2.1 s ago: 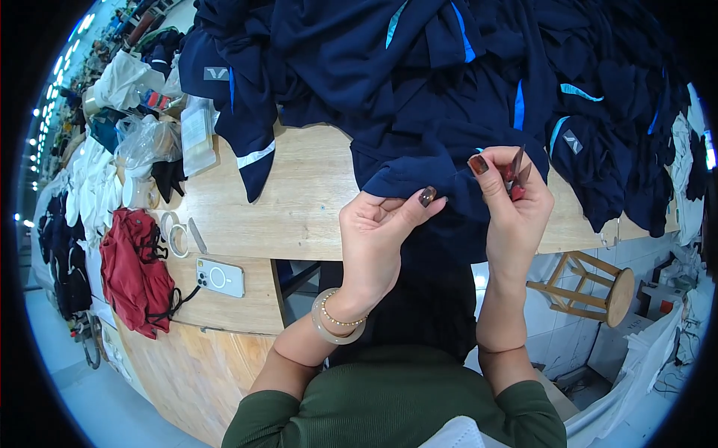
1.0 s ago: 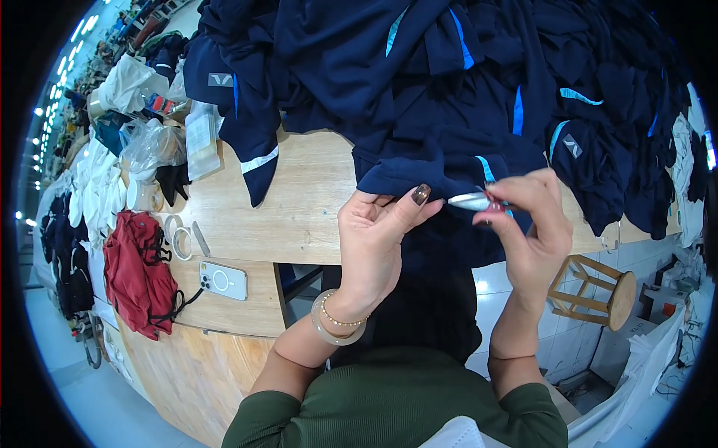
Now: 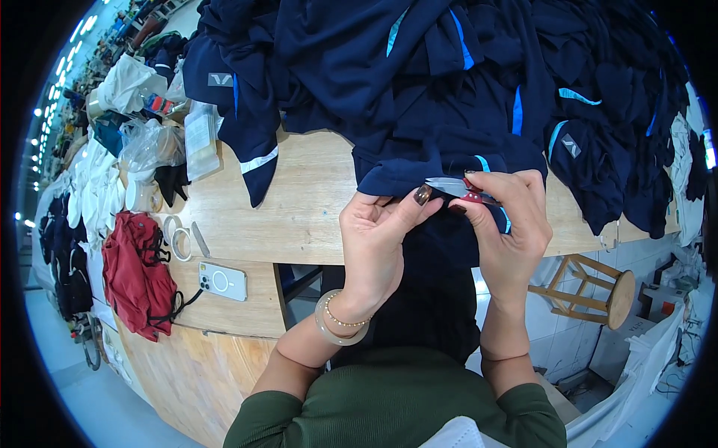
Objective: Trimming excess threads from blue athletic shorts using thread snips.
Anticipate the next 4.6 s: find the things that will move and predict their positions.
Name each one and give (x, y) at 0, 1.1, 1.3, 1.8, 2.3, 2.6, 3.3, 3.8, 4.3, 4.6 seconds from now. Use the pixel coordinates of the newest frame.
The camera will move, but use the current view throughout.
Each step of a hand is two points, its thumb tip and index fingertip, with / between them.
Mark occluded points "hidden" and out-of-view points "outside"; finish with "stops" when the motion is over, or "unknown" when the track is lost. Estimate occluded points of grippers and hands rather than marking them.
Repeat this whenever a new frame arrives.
red-handled thread snips: (466, 190) (473, 185) (474, 183) (473, 210) (487, 213) (507, 195) (480, 201) (470, 193) (499, 211) (451, 221)
left hand: (420, 194)/(419, 175) (410, 192)/(415, 179) (410, 191)/(415, 181) (396, 184)/(404, 176) (405, 187)/(414, 179) (402, 185)/(411, 175) (416, 194)/(415, 173) (418, 192)/(414, 173) (401, 188)/(423, 178) (397, 193)/(418, 185)
right hand: (458, 199)/(474, 180) (467, 191)/(477, 172) (469, 188)/(476, 172) (473, 221)/(468, 205) (447, 188)/(449, 174) (475, 176)/(478, 168) (459, 209)/(490, 192) (453, 201)/(479, 185) (496, 214)/(475, 202) (437, 229)/(432, 229)

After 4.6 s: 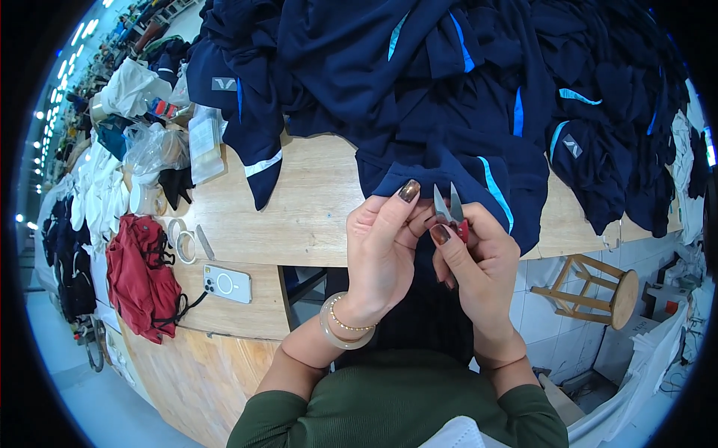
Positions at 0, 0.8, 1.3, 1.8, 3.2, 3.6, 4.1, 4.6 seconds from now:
left hand: (400, 195)/(421, 187) (394, 183)/(410, 186) (395, 184)/(410, 188) (390, 185)/(412, 187) (390, 188)/(410, 187) (394, 187)/(412, 187) stops
right hand: (440, 230)/(435, 230) (440, 229)/(425, 226) (438, 226)/(428, 226) (438, 228)/(429, 228) (440, 226)/(432, 225) (450, 224)/(438, 218) stops

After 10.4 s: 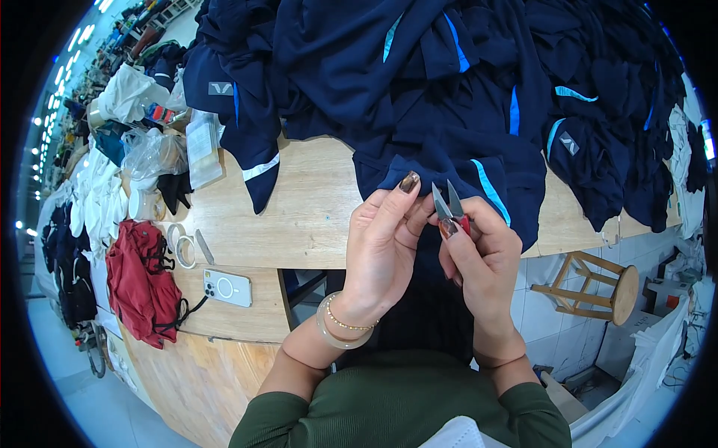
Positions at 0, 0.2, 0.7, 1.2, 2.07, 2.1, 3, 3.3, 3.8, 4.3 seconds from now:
red-handled thread snips: (452, 218) (452, 218) (456, 215) (467, 209) (502, 215) (495, 211) (516, 256) (491, 206) (544, 164) (478, 209)
left hand: (394, 188)/(414, 181) (395, 187)/(415, 180) (401, 188)/(418, 187) (401, 188)/(416, 190) (403, 188)/(422, 187) (404, 189)/(422, 187) (399, 188)/(417, 185) (409, 190)/(426, 188) (405, 187)/(422, 187) (401, 185)/(418, 182)
right hand: (447, 227)/(439, 224) (447, 227)/(439, 223) (454, 221)/(439, 212) (461, 218)/(448, 208) (474, 205)/(487, 187) (466, 205)/(479, 183) (446, 253)/(454, 236) (453, 185)/(455, 172) (511, 146)/(503, 151) (477, 213)/(462, 221)

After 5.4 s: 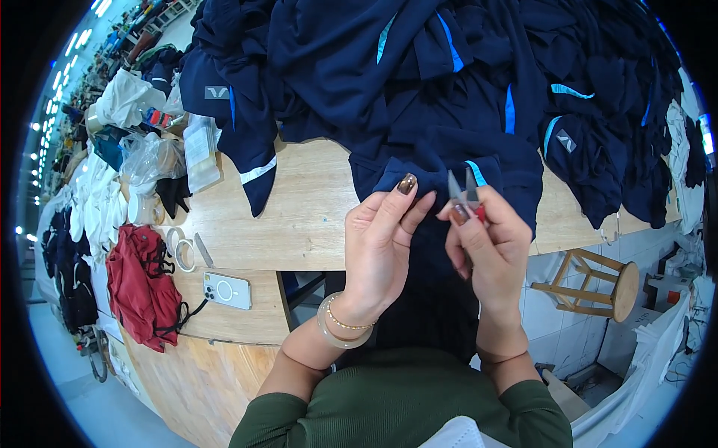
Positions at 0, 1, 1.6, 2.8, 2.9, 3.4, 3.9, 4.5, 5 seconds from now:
red-handled thread snips: (467, 207) (524, 181) (474, 219) (495, 210) (487, 215) (483, 210) (557, 185) (472, 185) (513, 145)
left hand: (397, 188)/(417, 184) (397, 188)/(415, 183) (399, 184)/(416, 179) (421, 195)/(426, 192) (426, 197)/(424, 197) (429, 194)/(428, 197) (406, 183)/(420, 184) (402, 179)/(420, 182) (398, 181)/(418, 182)
right hand: (458, 213)/(448, 219) (474, 164)/(474, 160) (452, 217)/(438, 225) (467, 195)/(468, 176) (462, 194)/(464, 174) (461, 193)/(469, 183) (525, 174)/(526, 166) (440, 170)/(446, 158) (495, 138)/(491, 144)

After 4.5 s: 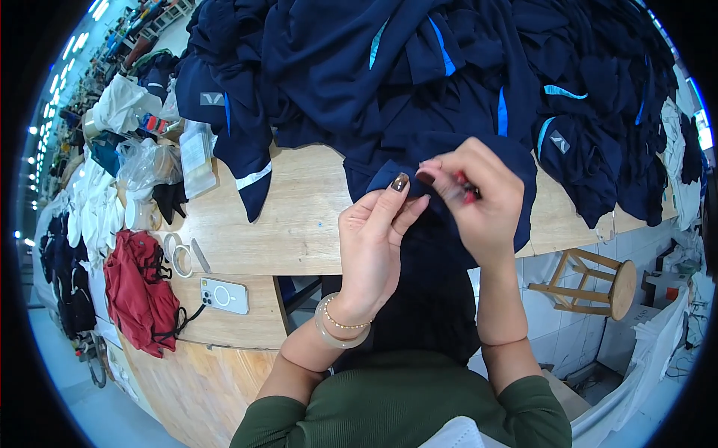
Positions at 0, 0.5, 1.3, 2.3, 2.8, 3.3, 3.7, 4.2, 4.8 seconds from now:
red-handled thread snips: (464, 188) (505, 147) (473, 192) (467, 188) (579, 187) (676, 297) (674, 272) (670, 281) (461, 248)
left hand: (395, 183)/(413, 186) (391, 185)/(411, 185) (387, 186)/(412, 180) (393, 189)/(414, 187) (451, 427)/(487, 414) (445, 408)/(451, 398) (447, 409)/(453, 399) (444, 411)/(451, 401) (378, 239)/(392, 227)
right hand: (432, 174)/(438, 161) (487, 140)/(484, 146) (460, 205)/(479, 182) (455, 195)/(475, 176) (582, 174)/(555, 208) (690, 302)/(640, 370) (688, 291)/(647, 360) (685, 290)/(643, 367) (456, 238)/(458, 224)

